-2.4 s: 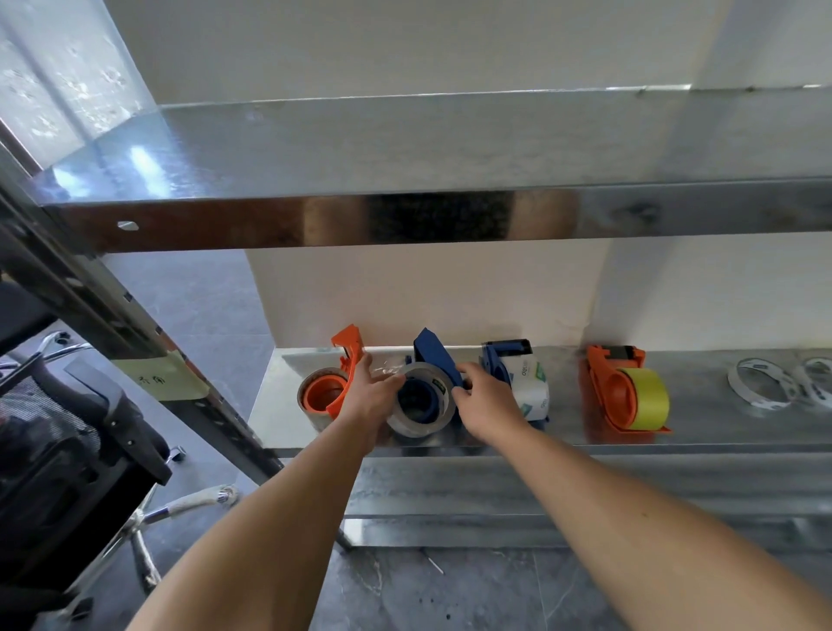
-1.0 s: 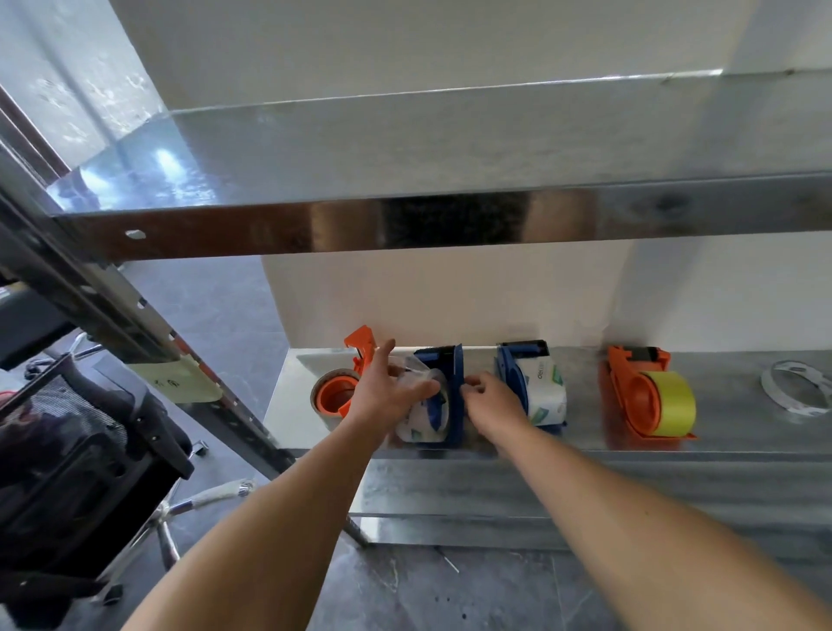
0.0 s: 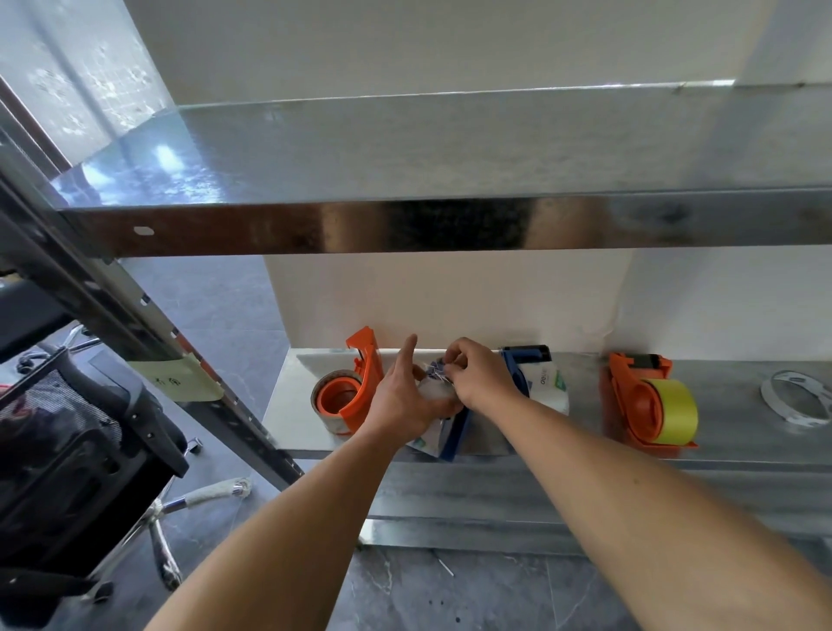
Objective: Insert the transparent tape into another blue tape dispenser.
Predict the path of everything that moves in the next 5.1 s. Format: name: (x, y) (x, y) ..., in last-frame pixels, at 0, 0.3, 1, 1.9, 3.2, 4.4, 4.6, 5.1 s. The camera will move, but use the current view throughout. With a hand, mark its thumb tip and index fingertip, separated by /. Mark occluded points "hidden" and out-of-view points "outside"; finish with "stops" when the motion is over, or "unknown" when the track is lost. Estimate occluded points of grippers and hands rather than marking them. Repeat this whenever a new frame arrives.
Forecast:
blue tape dispenser: (451, 419) (450, 419) (445, 413) (440, 407) (439, 407) (440, 405) (438, 407) (431, 398)
left hand: (462, 402)/(412, 333) (458, 401)/(412, 334) (447, 399)/(406, 351) (445, 406)/(399, 354) (440, 411)/(415, 369) (441, 419)/(416, 363) (439, 420)/(420, 361) (426, 417)/(417, 359)
right hand: (446, 363)/(441, 360) (429, 369)/(428, 368) (426, 362)/(427, 367) (431, 373)/(441, 367) (469, 370)/(473, 360) (470, 361)/(471, 361) (467, 359)/(471, 359) (471, 341)/(466, 341)

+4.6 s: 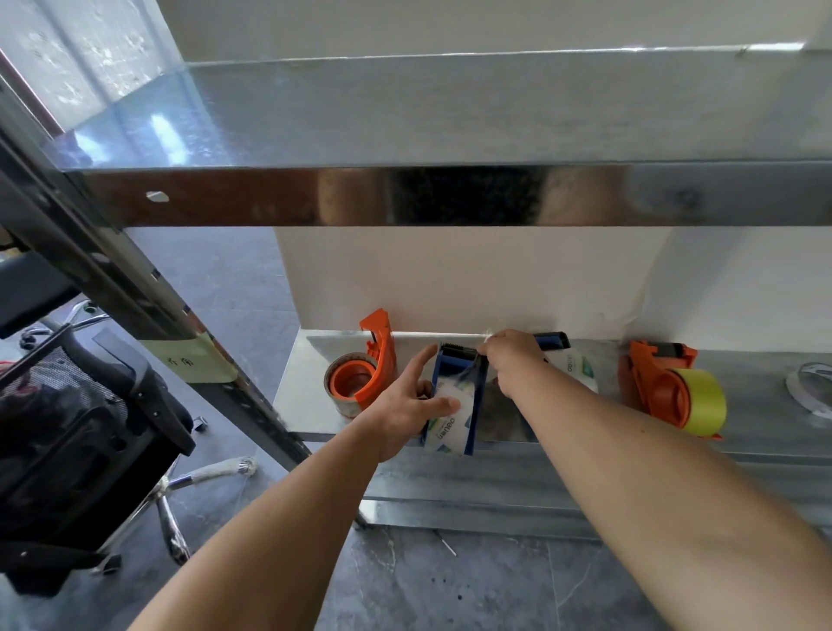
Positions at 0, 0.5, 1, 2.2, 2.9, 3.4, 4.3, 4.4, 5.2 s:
blue tape dispenser: (456, 393) (449, 384) (447, 386) (443, 401) (448, 397) (436, 374) (459, 368) stops
transparent tape roll with green labels: (451, 414) (442, 407) (437, 408) (431, 418) (433, 416) (424, 401) (443, 408) stops
left hand: (459, 406)/(437, 345) (444, 403)/(434, 343) (445, 380)/(417, 344) (438, 387)/(422, 355) (441, 386)/(413, 343) (428, 371)/(396, 326) (456, 380)/(451, 330) (447, 380)/(450, 345) (445, 377)/(444, 339)
right hand: (484, 344)/(488, 344) (489, 325)/(484, 326) (489, 342)/(488, 345) (487, 345)/(481, 340) (502, 370)/(500, 370) (493, 360)/(493, 358) (492, 304)/(492, 306) (491, 313)/(493, 313) (480, 325)/(487, 326)

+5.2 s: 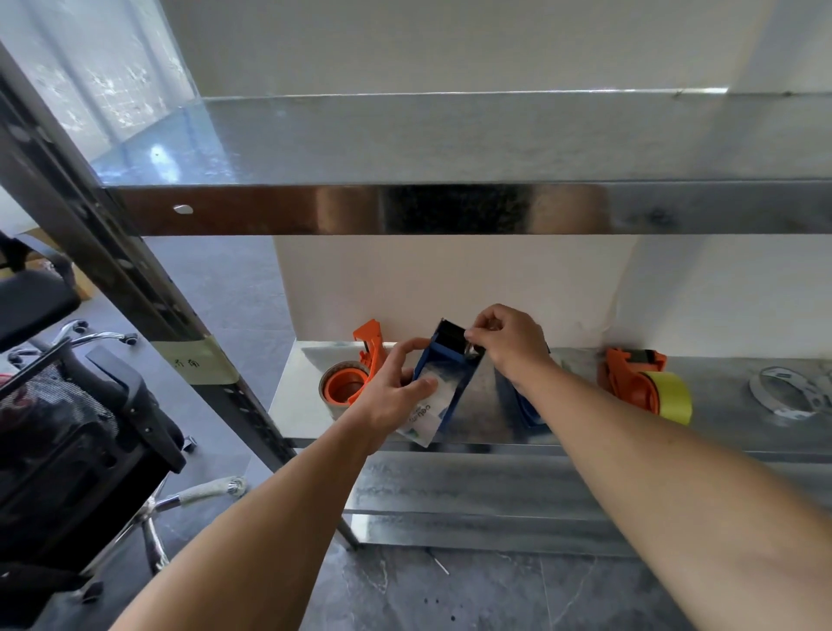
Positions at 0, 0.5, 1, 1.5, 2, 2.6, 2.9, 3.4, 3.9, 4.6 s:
blue tape dispenser: (445, 373) (445, 367) (445, 365) (438, 366) (441, 374) (449, 372) (452, 374) (462, 361) (454, 364) (457, 375)
transparent tape roll with green labels: (429, 405) (433, 402) (432, 400) (427, 404) (431, 408) (443, 403) (443, 406) (457, 397) (444, 399) (449, 409)
left hand: (433, 379)/(432, 344) (443, 375)/(441, 339) (439, 373)/(439, 331) (431, 353)/(423, 338) (426, 385)/(413, 337) (440, 374)/(432, 345) (440, 377)/(432, 348) (449, 397)/(443, 345) (448, 371)/(436, 340) (455, 371)/(438, 352)
right hand: (466, 332)/(472, 333) (455, 321)/(459, 324) (457, 307)/(461, 309) (461, 295)/(465, 298) (459, 302)/(471, 300) (463, 310)/(470, 317) (459, 311)/(469, 313) (483, 282)/(488, 293) (488, 278)/(487, 292) (453, 323)/(457, 324)

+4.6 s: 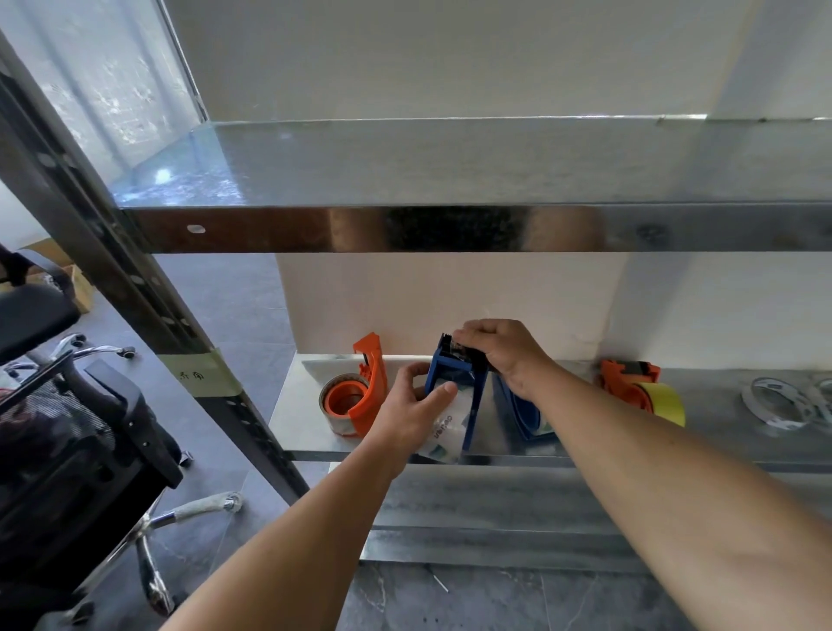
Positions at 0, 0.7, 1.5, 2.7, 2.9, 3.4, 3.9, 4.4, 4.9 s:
blue tape dispenser: (455, 386) (453, 376) (444, 379) (446, 372) (445, 370) (452, 362) (454, 359) (453, 365) (445, 361)
transparent tape roll with green labels: (447, 420) (445, 410) (435, 416) (434, 409) (437, 406) (444, 397) (445, 396) (442, 399) (439, 394)
left hand: (453, 382)/(436, 364) (451, 421)/(437, 358) (446, 389)/(424, 353) (447, 383)/(426, 351) (449, 380)/(426, 352) (464, 394)/(435, 340) (456, 419)/(437, 339) (453, 409)/(438, 343) (453, 394)/(426, 341)
right hand: (451, 336)/(454, 336) (486, 308)/(474, 319) (461, 316)/(458, 334) (461, 297)/(460, 321) (456, 321)/(455, 328) (467, 300)/(470, 313) (477, 303)/(478, 312) (477, 323)/(482, 320) (474, 311)/(457, 332)

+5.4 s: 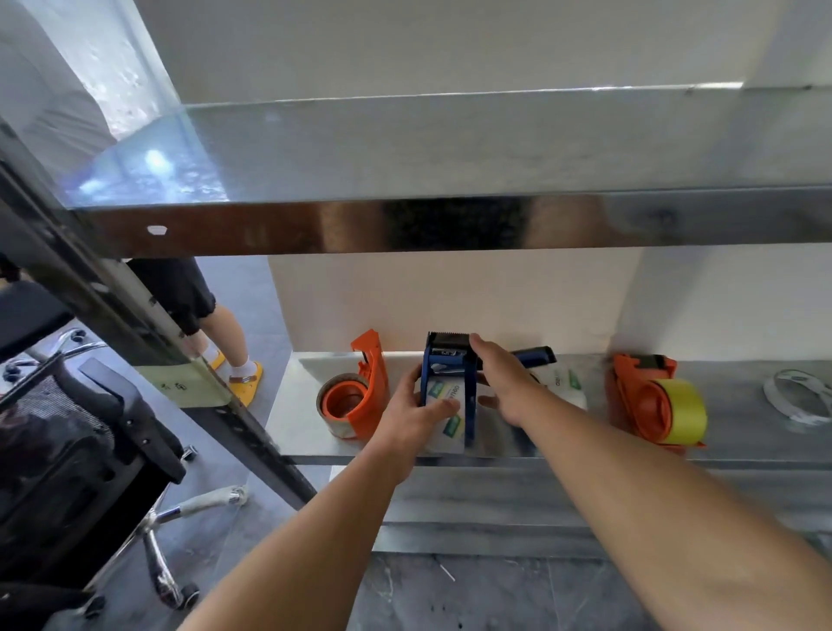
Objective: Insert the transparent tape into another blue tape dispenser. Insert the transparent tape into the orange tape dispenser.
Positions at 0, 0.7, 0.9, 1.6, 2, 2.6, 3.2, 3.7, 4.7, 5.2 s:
thin tape roll with patterned cardboard core: (343, 403) (343, 403) (343, 403) (343, 403) (343, 403) (343, 403) (342, 405) (350, 402) (340, 383) (346, 369)
left hand: (460, 400)/(434, 361) (459, 379)/(448, 365) (462, 380)/(443, 367) (434, 360)/(429, 361) (423, 363)/(403, 340) (333, 419)/(302, 392) (323, 409)/(308, 386) (357, 415)/(341, 378) (354, 403)/(308, 351) (346, 415)/(317, 351)
right hand: (473, 333)/(464, 349) (469, 341)/(460, 356) (473, 346)/(468, 355) (480, 340)/(480, 351) (470, 346)/(468, 349) (388, 400)/(387, 401) (356, 394)/(376, 378) (363, 393)/(367, 379) (373, 373)/(375, 350) (355, 405)/(368, 343)

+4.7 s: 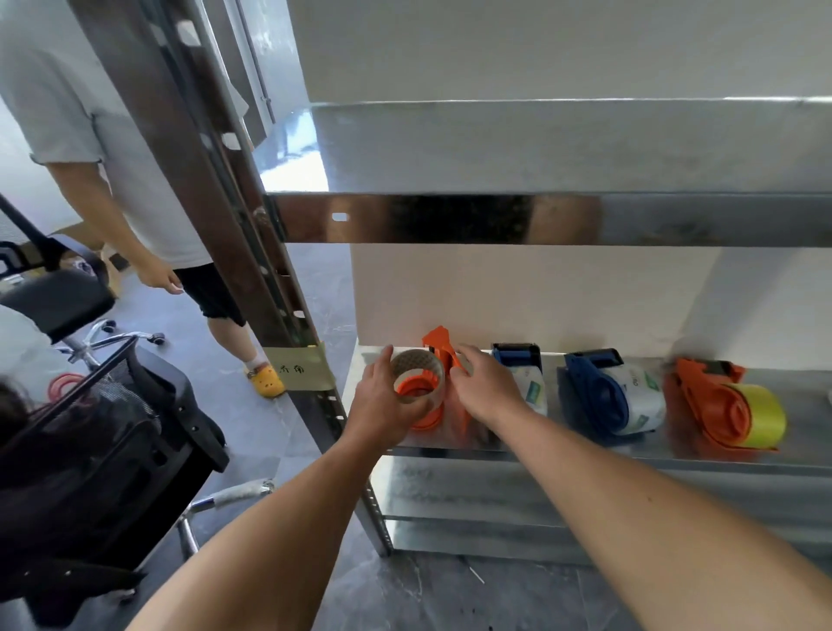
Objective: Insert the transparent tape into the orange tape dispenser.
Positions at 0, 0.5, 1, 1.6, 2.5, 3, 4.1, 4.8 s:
thin tape roll with patterned cardboard core: (416, 376) (437, 362) (597, 408) outside outside outside outside outside
left hand: (438, 395)/(388, 343) (453, 402)/(411, 342) (614, 463)/(561, 367) outside outside outside/(818, 381) outside/(780, 373) outside
right hand: (455, 366)/(452, 345) (455, 394)/(463, 336) (621, 454)/(644, 380) outside outside outside outside outside

